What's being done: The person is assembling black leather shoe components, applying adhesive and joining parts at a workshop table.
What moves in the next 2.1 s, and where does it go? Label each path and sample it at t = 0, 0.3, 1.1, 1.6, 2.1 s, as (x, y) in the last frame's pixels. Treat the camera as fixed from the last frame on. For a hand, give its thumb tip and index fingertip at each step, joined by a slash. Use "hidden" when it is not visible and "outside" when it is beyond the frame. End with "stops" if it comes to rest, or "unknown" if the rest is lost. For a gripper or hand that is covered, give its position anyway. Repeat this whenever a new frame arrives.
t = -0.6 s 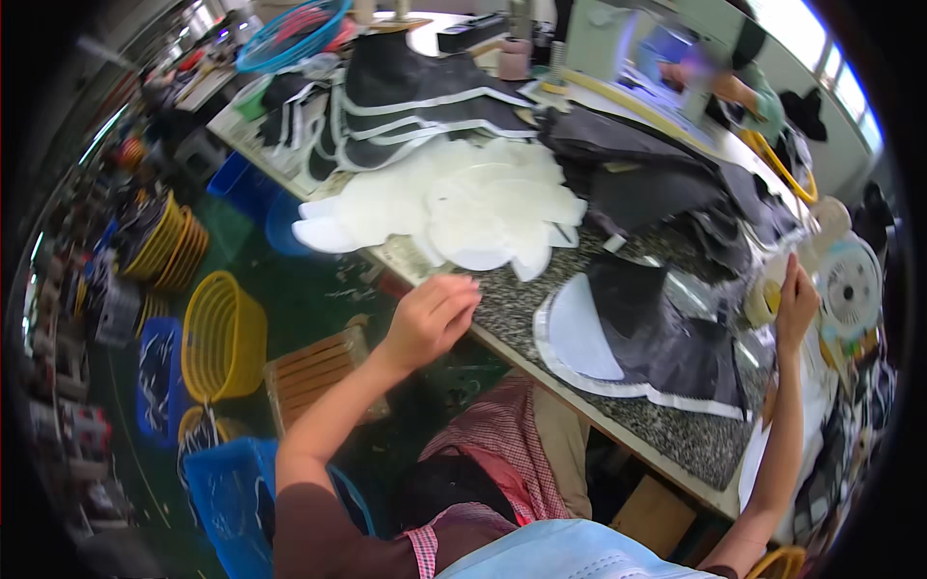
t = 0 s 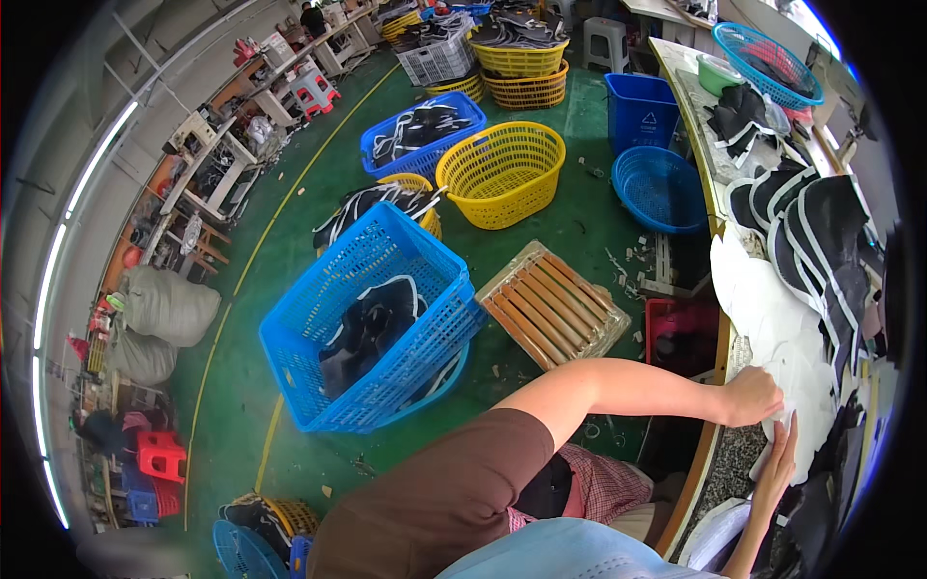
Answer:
black leather shoe upper with white trim: (729, 541) (729, 541) (729, 541) outside outside
left hand: (775, 409)/(761, 407) (803, 334)/(786, 349) outside outside outside

